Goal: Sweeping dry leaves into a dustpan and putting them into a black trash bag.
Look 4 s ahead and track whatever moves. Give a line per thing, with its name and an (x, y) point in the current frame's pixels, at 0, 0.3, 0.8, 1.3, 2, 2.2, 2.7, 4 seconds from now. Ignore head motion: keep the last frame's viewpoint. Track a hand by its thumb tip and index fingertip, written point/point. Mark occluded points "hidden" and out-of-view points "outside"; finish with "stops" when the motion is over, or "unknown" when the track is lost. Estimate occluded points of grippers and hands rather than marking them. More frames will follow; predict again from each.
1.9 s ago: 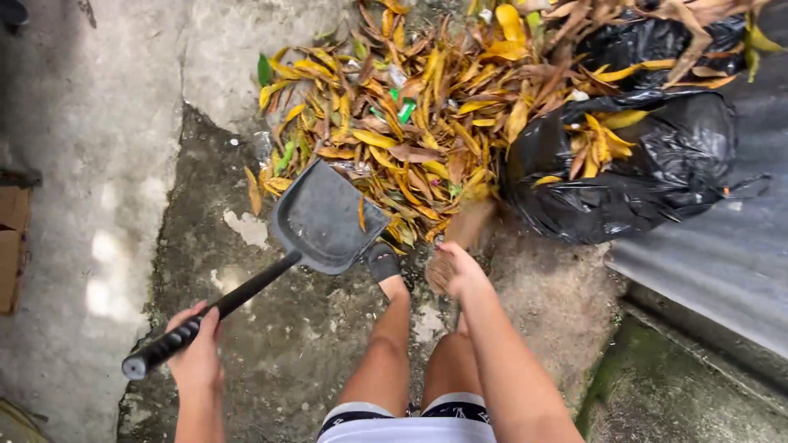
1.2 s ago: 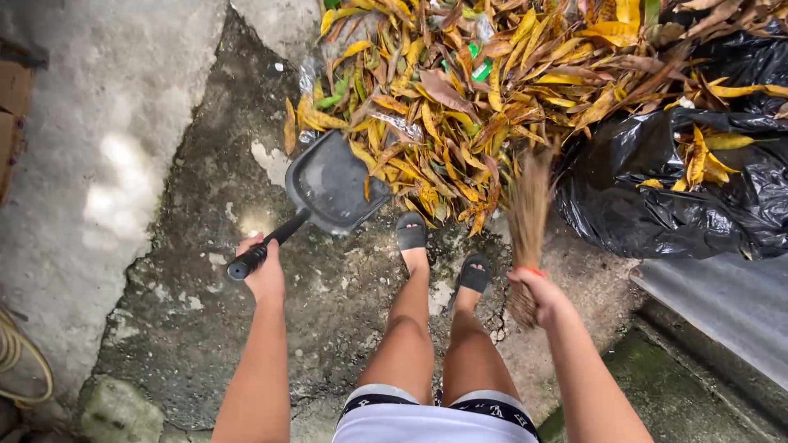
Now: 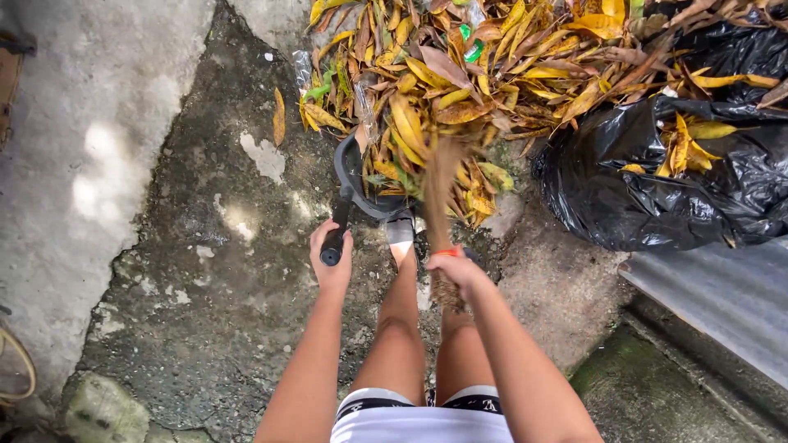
black long-handled dustpan: (355, 185) (346, 194) (336, 195) (337, 189) (403, 191) (429, 181) (448, 168) outside
stick broom with red band: (441, 219) (423, 248) (454, 244) (405, 245) (627, 346) (665, 365) (666, 303) (706, 326)
black trash bag: (665, 176) (665, 176) (665, 176) (665, 176) (665, 176) (665, 176) (665, 176) (700, 184)
left hand: (345, 234)/(333, 226) (334, 232)/(324, 225) (335, 225)/(324, 214) (325, 216)/(315, 209) (322, 220)/(311, 209) (334, 212)/(321, 199) (222, 191)/(215, 181) outside
right hand: (433, 267)/(442, 252) (438, 318)/(450, 280) (441, 266)/(438, 275) (408, 303)/(418, 281) outside outside (753, 357)/(742, 336) (651, 273)/(645, 260)

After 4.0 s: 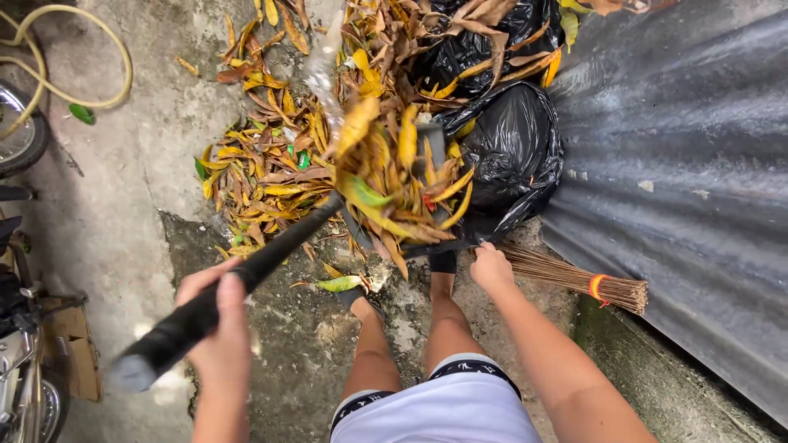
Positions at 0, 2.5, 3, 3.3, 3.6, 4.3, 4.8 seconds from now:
black long-handled dustpan: (345, 203) (414, 226) (444, 190) (438, 193) (451, 182) (414, 203) (499, 227)
black trash bag: (505, 160) (499, 156) (496, 166) (491, 167) (487, 162) (476, 166) (454, 139)
left hand: (236, 278)/(227, 274) (376, 166)/(378, 158) (379, 166)/(379, 167) (373, 188)/(368, 176) (356, 178)/(359, 177) (368, 198)/(362, 199) (361, 179)/(364, 177)
right hand: (477, 264)/(476, 252) (612, 344)/(587, 330) (577, 333)/(553, 317) (580, 331)/(556, 315) (585, 334)/(557, 314) (556, 312)/(536, 307) (657, 377)/(631, 370)

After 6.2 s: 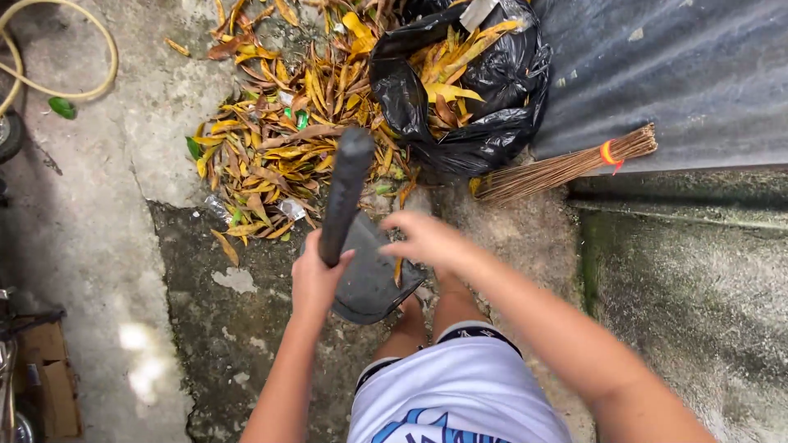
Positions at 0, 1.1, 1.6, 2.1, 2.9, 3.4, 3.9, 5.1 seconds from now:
black long-handled dustpan: (367, 265) (334, 241) (299, 270) (257, 281) (253, 295) (266, 325) (284, 363) (244, 348)
stick broom with red band: (566, 166) (554, 233) (386, 219) (400, 217) (326, 219) (334, 252) (357, 260) (221, 310)
left hand: (349, 254)/(324, 233) (276, 300)/(263, 302) (234, 340)/(221, 341) (215, 350)/(204, 351) (215, 377)/(202, 378) (231, 408)/(215, 417) outside outside
right hand: (384, 245)/(386, 225) (541, 273)/(556, 276) (400, 265)/(402, 271) (385, 236)/(388, 245) (335, 234)/(332, 242) (340, 257)/(340, 265) (365, 271)/(375, 273) (230, 326)/(233, 315)

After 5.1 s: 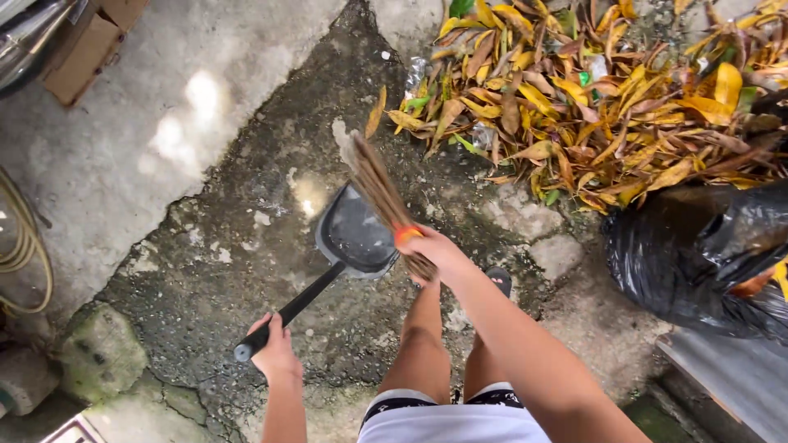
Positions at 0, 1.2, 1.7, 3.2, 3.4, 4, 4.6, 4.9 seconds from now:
black long-handled dustpan: (351, 244) (440, 133) (488, 131) (488, 186) (490, 202) (492, 222) (537, 226) (542, 210)
stick broom with red band: (388, 207) (729, 224) (633, 195) (559, 288) (570, 321) (687, 413) outside (738, 420)
left hand: (273, 317)/(263, 318) (397, 168)/(387, 162) (447, 158)/(436, 152) (419, 214)/(408, 203) (401, 222)/(388, 210) (432, 227)/(421, 217) (426, 227)/(414, 217) (380, 240)/(376, 229)
right hand: (405, 247)/(400, 228) (736, 304)/(729, 278) (620, 229)/(617, 224) (547, 381)/(571, 338) (548, 432)/(580, 377) outside outside outside

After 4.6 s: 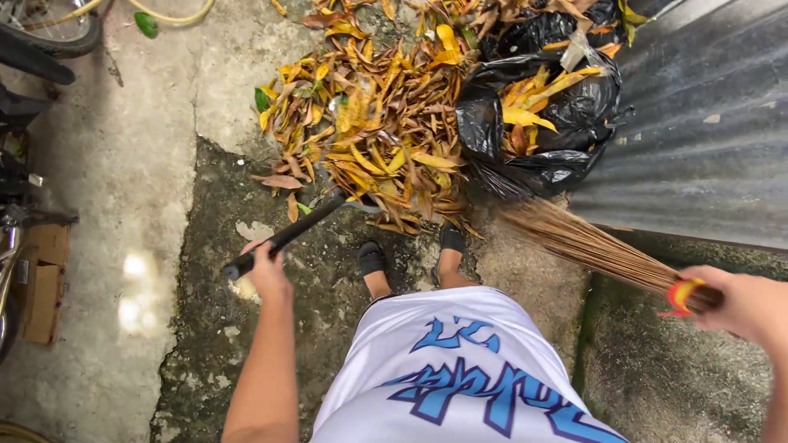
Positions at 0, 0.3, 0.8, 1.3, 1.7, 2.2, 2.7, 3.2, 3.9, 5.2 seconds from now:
black long-handled dustpan: (343, 198) (343, 185) (399, 137) (457, 86) (555, 48) (530, 106) (505, 137) (493, 153) (497, 151) (416, 38)
stick broom with red band: (609, 256) (582, 228) (621, 213) stops
black trash bag: (538, 126) (538, 126) (538, 126) (573, 121) (583, 120) (645, 59) (561, 111) (549, 120) (559, 89) (552, 123)
left hand: (267, 244)/(257, 243) (222, 266)/(217, 263) unknown
right hand: (687, 323)/(674, 273) (645, 246)/(625, 230) (597, 201)/(595, 196) (528, 192)/(525, 193) (541, 203)/(538, 198) (527, 150)/(540, 146) (650, 160)/(645, 165) (642, 193)/(621, 198) (580, 233)/(560, 234) (470, 54)/(466, 63)

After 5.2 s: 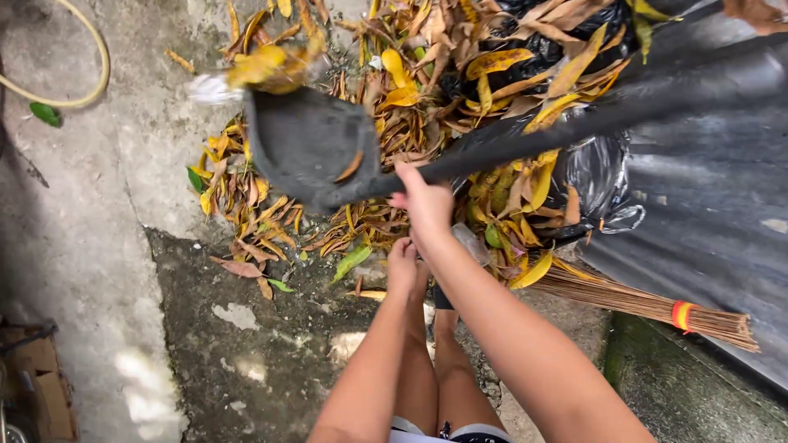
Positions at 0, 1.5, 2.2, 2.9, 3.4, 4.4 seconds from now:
black long-handled dustpan: (326, 160) (398, 138) stops
stick broom with red band: (640, 303) (640, 303) (640, 303) (640, 303) (640, 303) (626, 294)
black trash bag: (542, 197) (532, 197) (541, 198) (552, 191) (568, 191) (547, 165)
left hand: (417, 243)/(419, 239) (407, 255)/(414, 251) (436, 254)/(434, 248) (521, 96)/(516, 101) (542, 74)/(530, 76) (292, 179)/(273, 187)
right hand: (406, 166)/(405, 171) (470, 216)/(476, 216) (551, 294)/(551, 306) (605, 301)/(594, 313) (626, 323)/(616, 338) (677, 313)/(682, 281)

